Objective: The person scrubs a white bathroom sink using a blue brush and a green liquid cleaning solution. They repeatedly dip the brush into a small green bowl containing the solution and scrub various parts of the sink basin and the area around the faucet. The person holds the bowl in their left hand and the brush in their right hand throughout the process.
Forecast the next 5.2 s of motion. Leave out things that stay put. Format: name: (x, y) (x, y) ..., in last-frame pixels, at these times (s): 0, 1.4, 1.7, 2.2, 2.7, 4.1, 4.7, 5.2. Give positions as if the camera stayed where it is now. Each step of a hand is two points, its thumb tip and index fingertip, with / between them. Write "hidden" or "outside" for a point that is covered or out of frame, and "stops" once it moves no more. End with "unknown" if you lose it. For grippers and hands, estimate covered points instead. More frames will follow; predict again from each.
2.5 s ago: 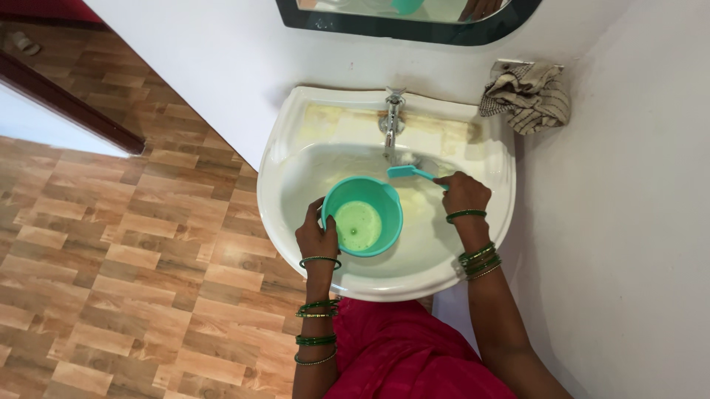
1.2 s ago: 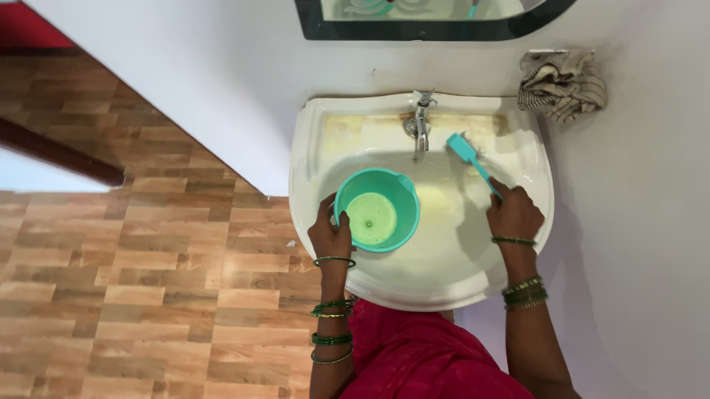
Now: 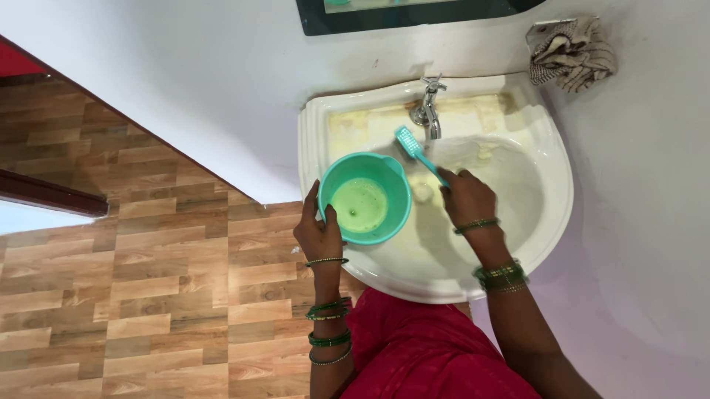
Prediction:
green plastic bowl: (364, 197) (326, 206) (334, 203) (339, 200) (355, 212) (355, 215) (349, 226) (349, 219)
blue scrub brush: (420, 156) (368, 118) (339, 130) (391, 116) (401, 136) (358, 118) (349, 157) (345, 147)
left hand: (329, 208)/(314, 180) (287, 213)/(282, 194) (295, 212)/(286, 187) (304, 217)/(285, 184) (324, 229)/(306, 208) (326, 246)/(303, 214) (321, 259)/(295, 229) (321, 255)/(295, 223)
right hand: (442, 189)/(439, 171) (397, 130)/(391, 124) (370, 140)/(361, 133) (422, 129)/(414, 123) (433, 144)/(424, 139) (380, 126)/(371, 117) (379, 165)/(368, 157) (374, 156)/(361, 152)

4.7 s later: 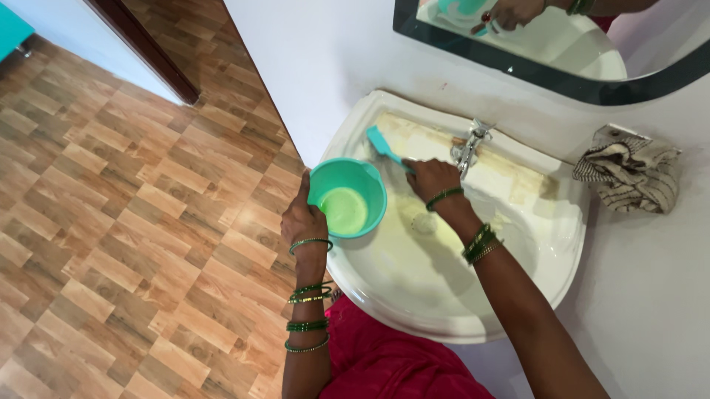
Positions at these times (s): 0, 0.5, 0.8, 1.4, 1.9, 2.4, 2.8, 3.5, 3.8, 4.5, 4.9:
blue scrub brush: (389, 153) (393, 145) (417, 133) (433, 159) (447, 185) (436, 191) (437, 173) (444, 172) (390, 170) (412, 181) (411, 183)
left hand: (308, 207)/(305, 170) (311, 205)/(310, 168) (313, 205)/(311, 165) (319, 198)/(315, 161) (321, 200)/(315, 163) (323, 201)/(321, 162) (325, 203)/(321, 167) (323, 209)/(313, 177) (305, 205)/(290, 174) (312, 212)/(301, 181) (314, 212)/(303, 179)
right hand: (407, 175)/(404, 164) (410, 168)/(404, 158) (432, 161)/(429, 148) (440, 195)/(440, 179) (449, 230)/(452, 208) (440, 232)/(444, 210) (434, 213)/(443, 194) (443, 212)/(449, 191) (398, 207)/(399, 186) (422, 218)/(424, 197) (436, 214)/(430, 199)

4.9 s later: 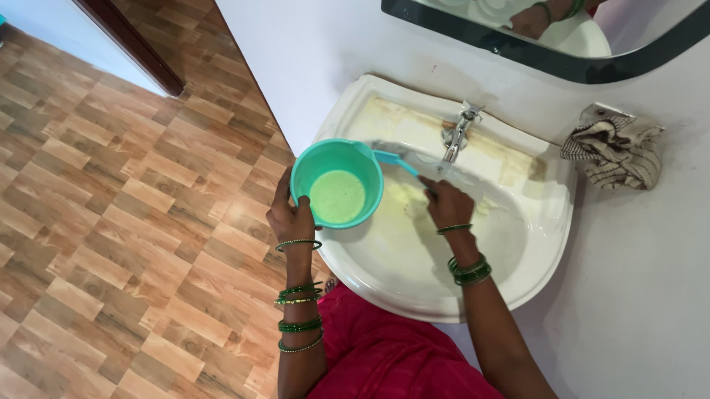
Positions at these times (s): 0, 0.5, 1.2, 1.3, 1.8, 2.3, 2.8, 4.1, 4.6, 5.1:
green plastic bowl: (336, 184) (343, 179) (344, 176) (345, 176) (362, 177) (376, 180) (377, 183) (341, 145) (333, 139) (314, 136)
blue scrub brush: (399, 163) (410, 164) (443, 184) (424, 174) (423, 166) (459, 176) (472, 190) (452, 214) (369, 221) (368, 203)
left hand: (303, 198)/(290, 165) (309, 194)/(296, 160) (311, 193)/(295, 158) (312, 191)/(296, 157) (328, 190)/(316, 154) (342, 193)/(332, 156) (344, 192)/(338, 155) (306, 154)/(298, 122) (299, 155)/(287, 123) (281, 152)/(263, 120)
right hand: (426, 192)/(419, 178) (438, 198)/(433, 183) (467, 212)/(460, 197) (451, 203)/(445, 189) (452, 197)/(445, 183) (488, 207)/(482, 191) (506, 218)/(495, 205) (470, 234)/(466, 222) (391, 239)/(384, 228) (375, 205)/(371, 209)

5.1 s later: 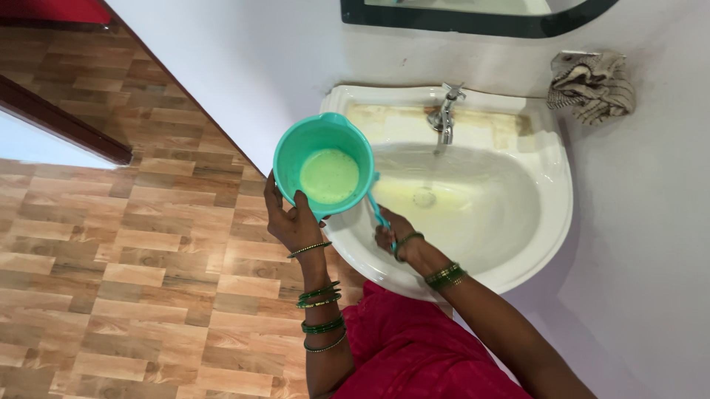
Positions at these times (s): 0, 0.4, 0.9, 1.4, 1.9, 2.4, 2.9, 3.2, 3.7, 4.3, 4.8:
green plastic bowl: (324, 164) (319, 168) (320, 172) (326, 176) (328, 179) (329, 177) (346, 184) (348, 187) (346, 192) (355, 207) (340, 213)
blue scrub brush: (377, 209) (375, 190) (380, 211) (397, 237) (382, 215) (383, 212) (412, 189) (401, 225) (416, 204) (398, 218) (408, 217)
left hand: (297, 191)/(268, 166) (295, 196)/(264, 172) (298, 200)/(268, 179) (301, 203)/(274, 178) (302, 207)/(277, 184) (304, 202)/(279, 179) (318, 205)/(300, 177) (318, 206)/(300, 179) (317, 215)/(295, 190) (336, 235)/(307, 218) (334, 249)/(302, 241)
right hand: (385, 209)/(382, 214) (383, 208)/(379, 199) (399, 223)/(387, 209) (434, 240)/(420, 235) (402, 229)/(395, 216) (397, 226)/(392, 211) (429, 204)/(419, 189) (420, 236)/(410, 224) (436, 221)/(426, 208) (411, 226)/(399, 214) (440, 218)/(425, 211)

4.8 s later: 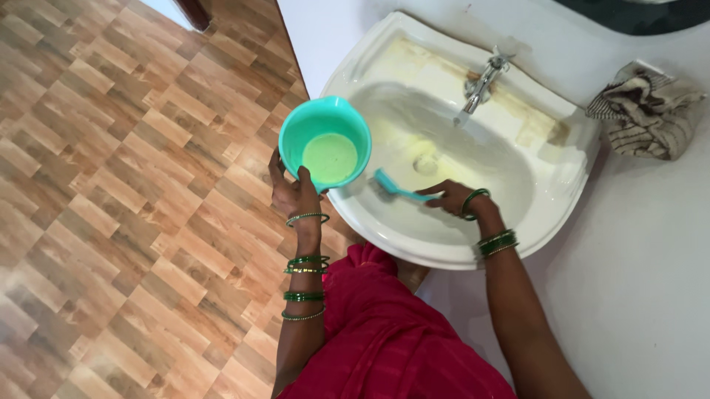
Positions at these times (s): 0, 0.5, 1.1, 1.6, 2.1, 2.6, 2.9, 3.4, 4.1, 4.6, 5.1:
green plastic bowl: (325, 143) (327, 143) (327, 137) (331, 142) (326, 142) (323, 140) (330, 139) (333, 139) (333, 137) (334, 134) (332, 126)
blue scrub brush: (402, 191) (402, 194) (404, 190) (385, 184) (396, 171) (404, 179) (424, 155) (406, 207) (407, 212) (397, 203) (423, 220)
left hand: (303, 171)/(279, 150) (300, 166)/(283, 144) (302, 164)/(285, 138) (300, 167)/(277, 125) (296, 170)/(272, 126) (294, 166)/(271, 124) (298, 163)/(278, 118) (299, 162)/(281, 116) (299, 162)/(282, 114) (301, 159)/(283, 113) (299, 151)/(280, 104)
right hand: (430, 206)/(421, 194) (420, 206)/(413, 195) (424, 205)/(418, 194) (403, 202)/(397, 189) (424, 190)/(416, 174) (429, 194)/(429, 183) (447, 177)/(446, 163) (448, 220)/(431, 207) (455, 224)/(435, 207) (437, 225)/(422, 204) (469, 230)/(451, 212)

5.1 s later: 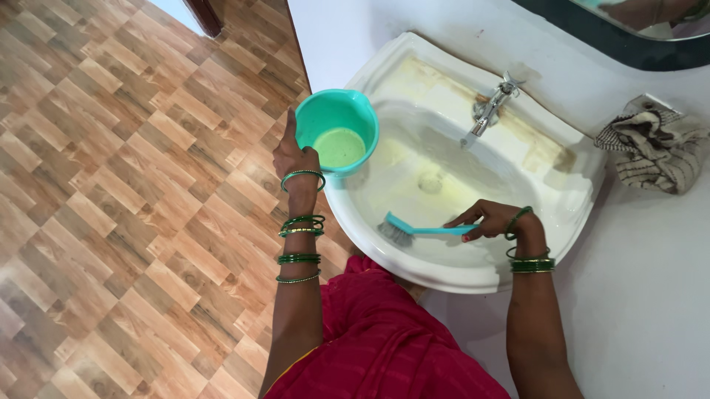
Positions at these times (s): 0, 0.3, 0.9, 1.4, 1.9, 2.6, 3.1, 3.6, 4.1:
green plastic bowl: (336, 131) (338, 132) (338, 130) (337, 127) (335, 123) (349, 118) (354, 132) (360, 136) (371, 146)
blue scrub brush: (419, 229) (436, 175) (402, 208) (466, 234) (391, 193) (469, 218) (438, 243) (454, 246) (519, 202)
left hand: (302, 153)/(287, 106) (304, 154)/(290, 108) (303, 152)/(289, 104) (302, 146)/(291, 97) (299, 140)/(292, 90) (308, 120)/(320, 71) (323, 123)/(334, 89) (330, 126)/(341, 103) (341, 133)/(354, 112)
right hand: (464, 242)/(448, 224) (450, 196)/(449, 188) (436, 228)/(421, 209) (513, 237)/(491, 227) (420, 217)/(407, 197) (480, 244)/(481, 238) (472, 261)/(460, 249) (483, 268)/(478, 261) (541, 229)/(543, 218)

